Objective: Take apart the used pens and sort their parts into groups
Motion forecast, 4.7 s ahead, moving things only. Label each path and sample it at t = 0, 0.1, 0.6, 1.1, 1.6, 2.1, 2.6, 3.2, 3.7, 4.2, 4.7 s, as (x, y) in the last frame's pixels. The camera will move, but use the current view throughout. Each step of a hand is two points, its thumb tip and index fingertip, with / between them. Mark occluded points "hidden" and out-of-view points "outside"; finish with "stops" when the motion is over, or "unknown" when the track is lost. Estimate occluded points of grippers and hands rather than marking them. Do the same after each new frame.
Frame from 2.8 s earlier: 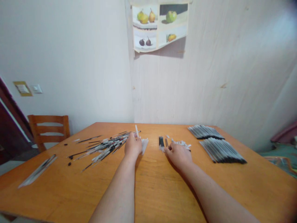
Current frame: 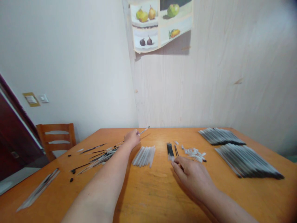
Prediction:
pen with clear barrel: (143, 131) (145, 128) (166, 138) (163, 143) (161, 143) (159, 144) (148, 140) (159, 141) (170, 150) (171, 142) (163, 147)
small clear pen tip: hidden hidden (172, 155) (172, 158) (171, 158) (171, 156) (188, 145) (195, 153) hidden hidden hidden
small black end plug: (149, 127) (150, 121) (161, 124) (155, 129) (152, 132) (149, 133) (141, 131) (159, 132) (180, 147) (183, 150) hidden
left hand: (139, 135)/(140, 135) (143, 133)/(144, 131) (169, 143)/(169, 141) (167, 146)/(167, 143) (166, 145)/(166, 145) (165, 143)/(162, 148) (155, 139)/(153, 145) (165, 148)/(164, 148) (168, 154)/(171, 155) (174, 148)/(170, 147) (171, 146)/(170, 150)
right hand: (175, 164)/(176, 169) (175, 163)/(176, 168) (176, 153)/(171, 161) (173, 156)/(171, 162) (172, 156)/(172, 163) (171, 158)/(173, 163) (189, 148)/(189, 151) (196, 153)/(197, 154) (184, 147)/(184, 157) (185, 149)/(182, 156) (176, 154)/(178, 161)

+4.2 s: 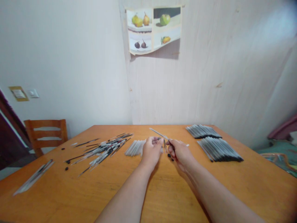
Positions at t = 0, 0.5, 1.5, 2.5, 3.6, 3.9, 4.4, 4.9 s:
pen with clear barrel: (159, 134) (152, 138) (152, 138) (146, 141) (145, 140) (146, 140) (148, 141) (152, 141)
small black end plug: (169, 141) hidden hidden hidden (173, 154) hidden hidden hidden
left hand: (161, 139)/(158, 139) (159, 138)/(158, 141) (158, 139)/(157, 142) (152, 139)/(151, 142) (150, 138)/(150, 141) (152, 140)/(151, 142) (153, 142)/(153, 143) (157, 142)/(158, 143)
right hand: (170, 140)/(167, 145) (162, 143)/(164, 150) (161, 144)/(164, 150) unknown

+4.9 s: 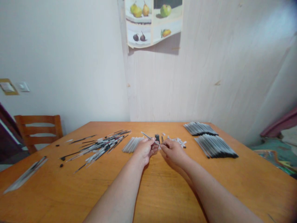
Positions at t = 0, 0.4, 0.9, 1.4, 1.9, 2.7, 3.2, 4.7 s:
pen with clear barrel: (149, 138) (130, 133) (140, 132) (135, 133) (132, 139) hidden hidden hidden
left hand: (155, 139)/(156, 140) (136, 132)/(137, 133) (144, 137)/(142, 137) (134, 139)/(136, 142) (129, 144)/(130, 143) (129, 144)/(130, 143) (129, 142)/(131, 141) (137, 133)/(137, 137)
right hand: (162, 146)/(163, 151) (169, 144)/(170, 148) (168, 145)/(169, 149) (170, 142)/(170, 148) (169, 143)/(170, 149) (169, 143)/(170, 149) (160, 149)/(163, 156) (147, 161)/(152, 167)

